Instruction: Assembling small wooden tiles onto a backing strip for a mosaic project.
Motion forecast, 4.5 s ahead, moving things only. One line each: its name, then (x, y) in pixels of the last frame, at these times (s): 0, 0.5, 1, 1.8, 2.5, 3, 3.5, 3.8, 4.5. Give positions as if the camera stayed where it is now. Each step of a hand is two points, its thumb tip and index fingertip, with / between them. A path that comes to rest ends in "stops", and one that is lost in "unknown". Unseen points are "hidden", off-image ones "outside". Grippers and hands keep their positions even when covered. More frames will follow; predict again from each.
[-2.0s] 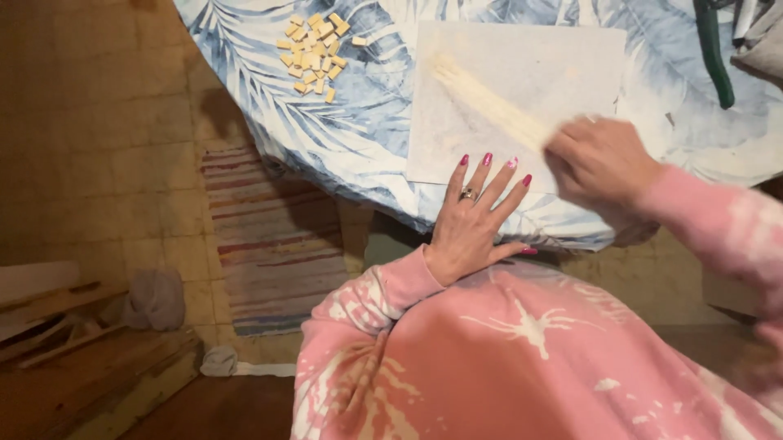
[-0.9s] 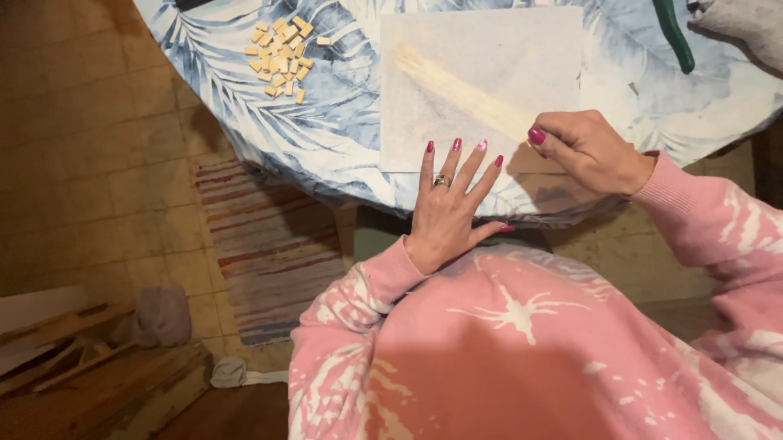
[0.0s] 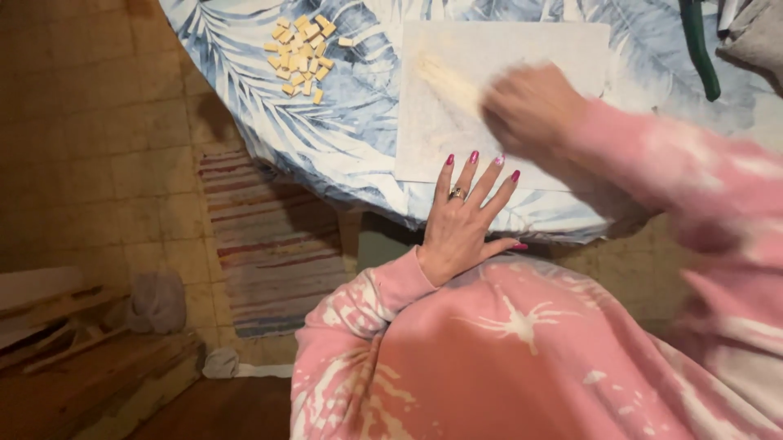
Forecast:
small rectangular wooden tile: hidden hidden hidden (529, 164) (487, 67) (461, 3) (461, 3) (461, 3) (457, 31)
small rectangular wooden tile: hidden hidden hidden hidden (434, 4) (434, 4) (448, 42) (458, 61) (458, 61)
left hand: (516, 244)/(516, 173) (517, 247)/(518, 175) (529, 228)/(512, 171) (520, 189)/(530, 148) (448, 156)/(446, 121) (451, 162)/(446, 134) (450, 170)/(446, 139) stops
right hand: (489, 109)/(508, 114) (456, 84)/(470, 85) (565, 177)/(575, 175) (554, 169)/(535, 175) (491, 22)/(490, 13) (478, 14)/outside (459, 38)/(446, 24) (476, 43)/(465, 7) (468, 36)/(460, 17)

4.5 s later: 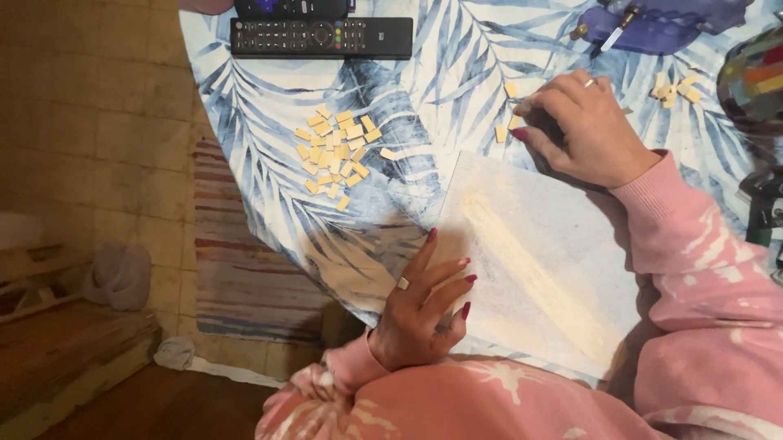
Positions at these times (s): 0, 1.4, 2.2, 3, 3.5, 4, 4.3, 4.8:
small rectangular wooden tile: (514, 122) outside stops
small rectangular wooden tile: (510, 89) (522, 104) (522, 121) (472, 283) stops
small rectangular wooden tile: (388, 154) (388, 154) (388, 154) (388, 154) (430, 202) (472, 379) (476, 397) (470, 393)
left hand: (457, 305)/(468, 282) (457, 308)/(467, 281) (459, 308)/(465, 283) (456, 326)/(465, 309) (474, 402)/(493, 405) (469, 416)/(452, 414) (470, 397)/(479, 399) (472, 389)/(475, 382)
right hand: (525, 137)/(523, 112) (537, 118)/(533, 99) (534, 140)/(531, 118) (542, 168)/(539, 134) (441, 209)/(454, 187) (495, 364)/(483, 346) (495, 357)/(486, 344) (485, 367)/(482, 356)

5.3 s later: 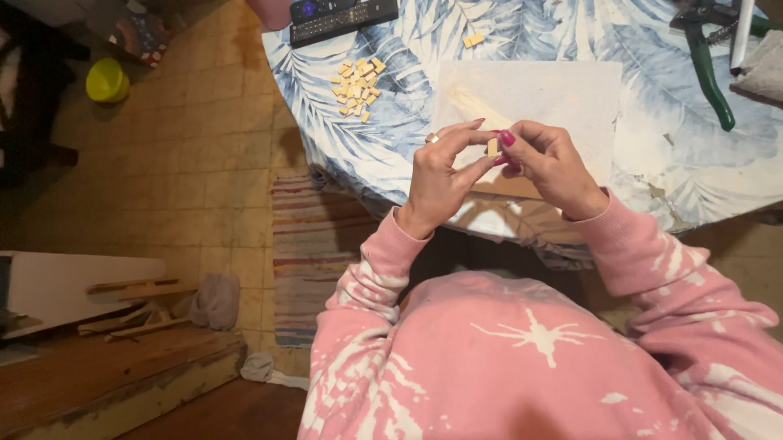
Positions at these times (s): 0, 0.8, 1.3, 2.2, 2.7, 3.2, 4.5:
small rectangular wooden tile: (493, 147) (526, 153) (523, 164) hidden hidden hidden hidden
left hand: (494, 158)/(492, 138) (518, 179)/(509, 136) (513, 176)/(516, 147) (527, 240)/(521, 174) stops
right hand: (506, 141)/(497, 150) (530, 157)/(527, 162) (522, 166)/(517, 164) (487, 106)/(499, 106) (494, 110)/(506, 111) (570, 175)/(581, 178) (548, 149)/(556, 146)

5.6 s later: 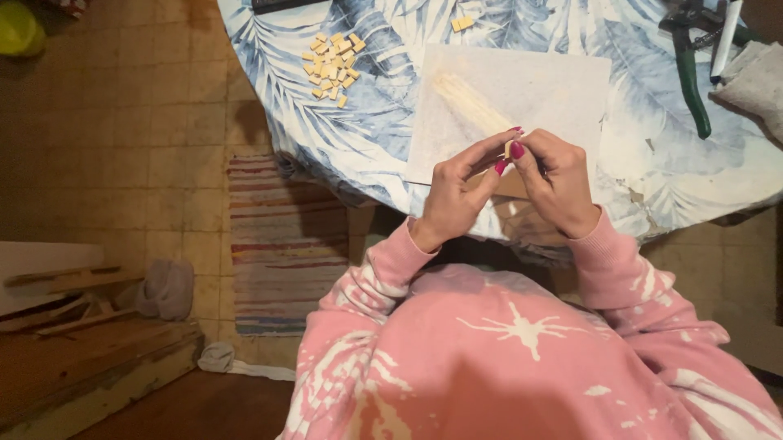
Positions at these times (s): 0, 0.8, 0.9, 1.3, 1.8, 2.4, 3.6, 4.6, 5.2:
small rectangular wooden tile: (508, 150) (511, 178) (510, 179) (511, 182) hidden hidden hidden (518, 184) (515, 185)
left hand: (499, 168)/(512, 131) (506, 187)/(514, 156) (505, 185)/(514, 157) (508, 187)/(513, 157) (513, 241)/(521, 188) (519, 256)/(518, 190) (520, 261)/(519, 191) (516, 199)/(525, 164) (514, 195)/(523, 163)
right hand: (516, 147)/(514, 149) (519, 164)/(525, 165) (520, 163)/(525, 165) (518, 179)/(513, 183) (562, 192)/(571, 189) (495, 145)/(504, 144) (459, 114)/(472, 116) (525, 181)/(519, 176) (531, 179)/(525, 185)

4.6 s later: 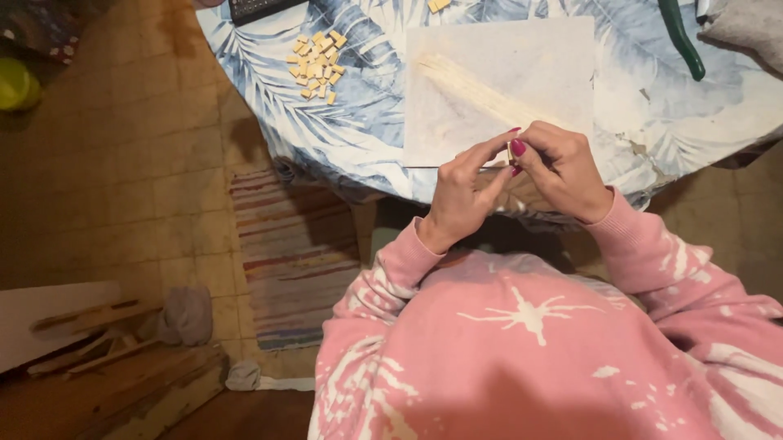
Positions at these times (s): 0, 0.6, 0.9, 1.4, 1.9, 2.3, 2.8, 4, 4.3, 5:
small rectangular wooden tile: (510, 152) (508, 153) (511, 156) (506, 155) hidden hidden hidden hidden hidden (493, 102)
left hand: (510, 167)/(514, 129) (508, 163)/(512, 129) (505, 163)/(512, 129) (507, 167)/(512, 130) (514, 206)/(509, 151) (515, 217)/(511, 157) (522, 221)/(513, 155) (519, 224)/(510, 155) (519, 224)/(513, 155) (492, 129)/(486, 86)
right hand: (517, 148)/(511, 144) (523, 145)/(519, 152) (519, 149)/(514, 152) (517, 149)/(514, 153) (527, 131)/(540, 130) (469, 89)/(481, 87) (457, 85)/(470, 83) (535, 128)/(547, 129) (448, 78)/(458, 76) (500, 92)/(497, 106)

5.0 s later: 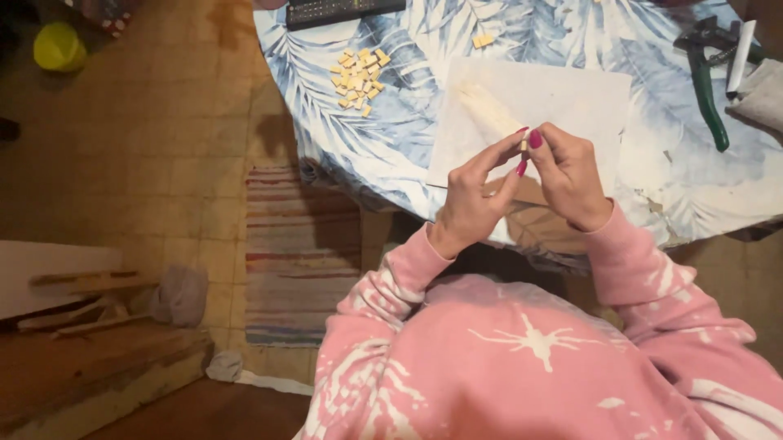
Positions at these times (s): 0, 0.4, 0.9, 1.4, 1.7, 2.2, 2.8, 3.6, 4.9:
small rectangular wooden tile: (525, 144) (521, 151) (522, 150) (518, 167) (520, 164) (515, 159) (516, 164) hidden hidden
left hand: (520, 168)/(522, 128) (516, 166)/(522, 129) (517, 179)/(520, 139) (506, 183)/(517, 151) (508, 181)/(513, 154) (507, 177)/(508, 148) (511, 178)/(509, 151) (531, 256)/(528, 195) (533, 262)/(530, 198)
right hand: (532, 137)/(526, 149) (527, 140)/(524, 148) (530, 142)/(529, 153) (525, 163)/(525, 164) (531, 151)/(532, 173) (524, 152)/(520, 170) (523, 160)/(522, 170) (488, 128)/(497, 131) (486, 125)/(502, 127)

